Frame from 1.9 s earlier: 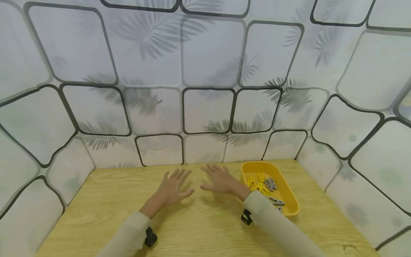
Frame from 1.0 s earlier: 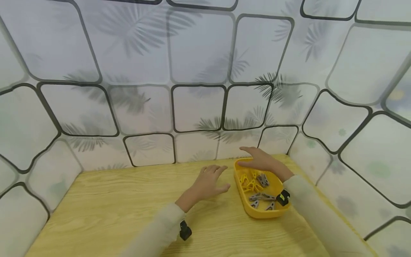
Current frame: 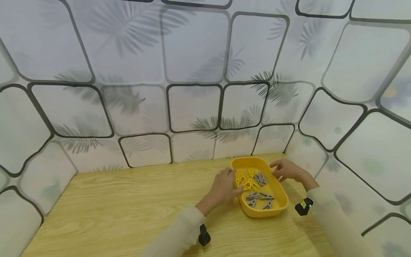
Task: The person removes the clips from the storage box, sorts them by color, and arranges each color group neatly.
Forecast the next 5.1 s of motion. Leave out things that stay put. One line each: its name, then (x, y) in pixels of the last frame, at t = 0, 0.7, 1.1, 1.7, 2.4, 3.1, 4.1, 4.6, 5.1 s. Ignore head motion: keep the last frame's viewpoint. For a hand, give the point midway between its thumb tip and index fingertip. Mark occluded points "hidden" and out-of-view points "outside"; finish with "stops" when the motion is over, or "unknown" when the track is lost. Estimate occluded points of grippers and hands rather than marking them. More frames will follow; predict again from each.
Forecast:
yellow plastic storage box: (259, 186) (249, 185) (235, 182) (214, 181) stops
yellow clip: (250, 181) (250, 181) (250, 181) (250, 181) (250, 181) (250, 181) (250, 181) (205, 175) (204, 172)
left hand: (239, 178) (228, 176) (215, 174) (195, 174) (192, 175) (199, 174) (205, 182) (205, 184) (206, 179)
right hand: (270, 169) (261, 169) (248, 166) (228, 165) (226, 166) stops

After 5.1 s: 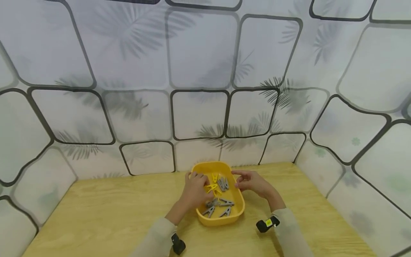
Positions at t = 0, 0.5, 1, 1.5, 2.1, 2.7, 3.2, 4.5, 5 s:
yellow clip: (211, 187) (202, 183) (175, 175) (149, 174) (123, 185) (119, 188) (121, 192) hidden (121, 193)
left hand: (210, 189) (202, 183) (176, 177) (151, 176) (126, 185) (122, 189) (122, 194) (142, 180) (173, 177)

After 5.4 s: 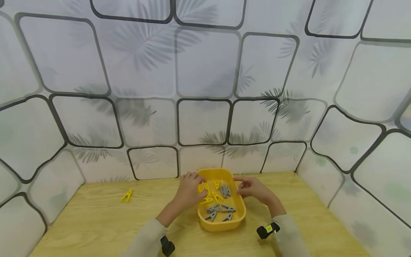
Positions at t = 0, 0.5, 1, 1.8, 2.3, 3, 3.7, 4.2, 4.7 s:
yellow clip: (207, 201) (207, 201) (207, 201) (213, 201) (214, 198) (215, 186) (187, 166) (151, 169) (134, 176)
left hand: (205, 186) (211, 194) (208, 201) (209, 203) (212, 200) (214, 187) (186, 167) (152, 169) (137, 177)

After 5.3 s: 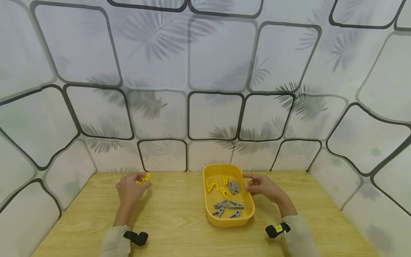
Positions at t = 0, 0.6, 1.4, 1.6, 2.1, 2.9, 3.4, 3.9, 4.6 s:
yellow clip: (145, 179) (146, 182) (145, 185) stops
left hand: (147, 178) (147, 182) (146, 182) (147, 180) (146, 174) (172, 172) (206, 173) (214, 183) (211, 186)

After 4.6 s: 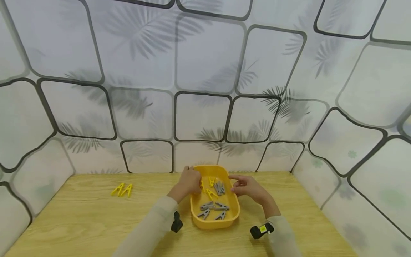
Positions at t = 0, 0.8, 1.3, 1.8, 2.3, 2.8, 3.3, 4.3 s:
yellow clip: (202, 186) (208, 188) (209, 188) (209, 183) (209, 177) (181, 166) (141, 169) (138, 187)
left hand: (197, 188) (203, 189) (204, 187) (205, 182) (205, 177) (177, 168) (136, 173) (134, 189)

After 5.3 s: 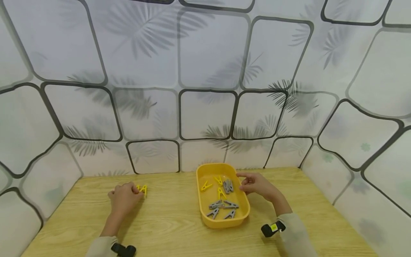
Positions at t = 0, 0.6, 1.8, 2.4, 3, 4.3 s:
left hand: (140, 194) (140, 195) (141, 190) (143, 185) (174, 179) (219, 191)

